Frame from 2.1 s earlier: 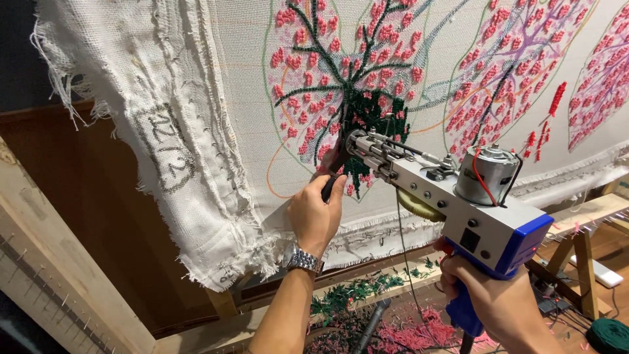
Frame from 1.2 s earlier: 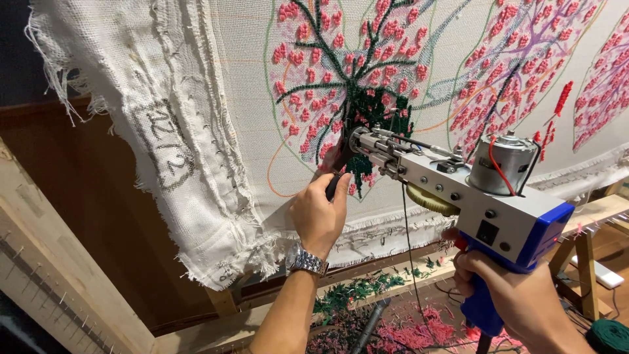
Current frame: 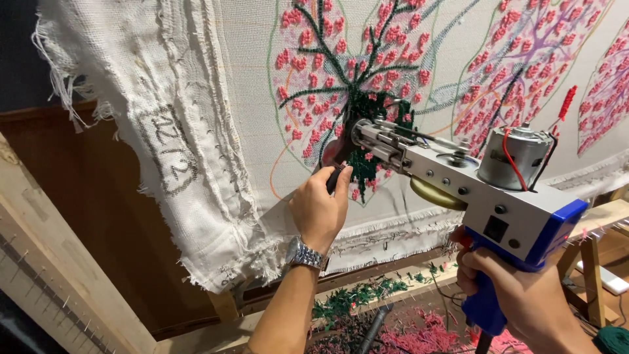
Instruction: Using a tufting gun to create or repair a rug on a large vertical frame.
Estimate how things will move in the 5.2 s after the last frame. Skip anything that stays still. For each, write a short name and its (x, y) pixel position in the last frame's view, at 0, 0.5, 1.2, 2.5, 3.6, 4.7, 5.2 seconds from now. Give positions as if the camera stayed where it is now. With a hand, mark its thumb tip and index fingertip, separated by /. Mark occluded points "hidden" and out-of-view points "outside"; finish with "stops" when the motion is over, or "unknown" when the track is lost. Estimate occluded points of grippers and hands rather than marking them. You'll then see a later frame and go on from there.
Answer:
silver and blue tufting gun: (470, 189) (469, 186) (470, 182) (466, 162) (472, 164) (549, 187) (571, 215)
left hand: (350, 169)/(336, 172) (348, 164)/(336, 167) (348, 163)/(335, 166) (344, 157)/(335, 166) (342, 151)/(333, 157) (431, 185)/(437, 172) (449, 202)/(458, 191)
right hand: (468, 254)/(461, 242) (464, 248)/(453, 235) (470, 247)/(460, 237) (467, 231)/(460, 224) (471, 244)/(465, 225) (551, 275)/(538, 239) unknown

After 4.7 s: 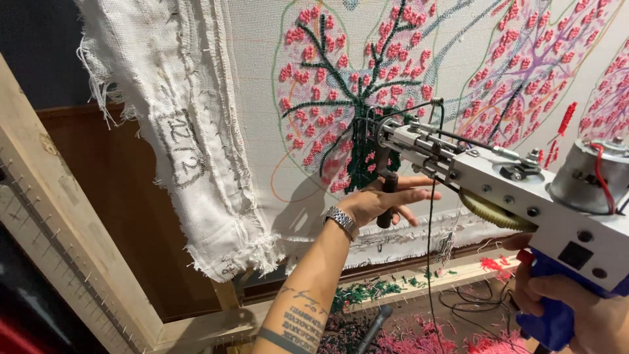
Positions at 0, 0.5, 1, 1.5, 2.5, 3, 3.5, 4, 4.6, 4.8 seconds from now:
silver and blue tufting gun: (536, 202) (557, 229) (575, 233) (534, 205) (490, 202) (460, 212) (435, 221) (426, 229) stops
left hand: (422, 194)/(432, 182) (439, 210)/(452, 202) (456, 240)/(460, 245) (433, 213)/(441, 220) (413, 208)/(420, 212) (381, 205)/(374, 219) (344, 192)/(327, 202) (337, 190)/(319, 198) (336, 189)/(317, 195) (337, 187)/(318, 191)

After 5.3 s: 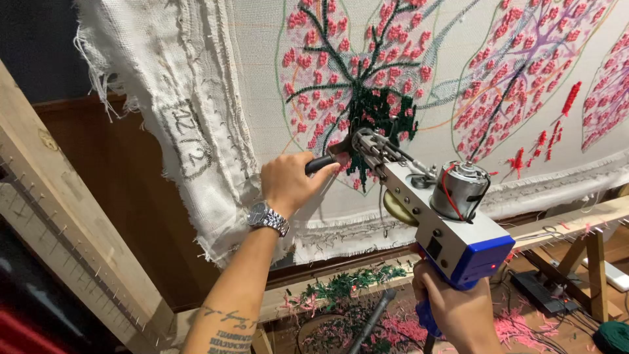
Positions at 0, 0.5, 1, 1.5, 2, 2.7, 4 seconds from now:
silver and blue tufting gun: (428, 208) (428, 204) (430, 201) (428, 195) (430, 193) (435, 185) (564, 191)
left hand: (338, 168)/(317, 174) (337, 162)/(316, 168) (336, 158)/(314, 165) (334, 151)/(312, 159) (334, 147)/(312, 154) (334, 143)/(313, 148) (379, 158)/(364, 129)
right hand: (422, 272)/(417, 259) (420, 264)/(416, 254) (421, 260)/(416, 246) (422, 261)/(416, 240) (420, 256)/(417, 234) (424, 246)/(422, 225) (562, 267)/(541, 233)

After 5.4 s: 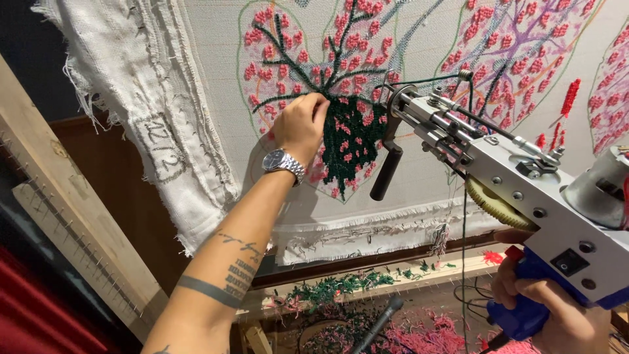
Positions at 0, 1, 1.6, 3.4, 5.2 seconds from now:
silver and blue tufting gun: (536, 202) (512, 211) (505, 237) (502, 205) (462, 181)
left hand: (327, 104)/(323, 102) (341, 162)/(336, 148) (383, 230)/(389, 228) (388, 196)/(398, 195) (369, 176)/(381, 174)
right hand: (526, 286)/(521, 239) (516, 296)/(493, 253) (523, 306)/(491, 269) unknown

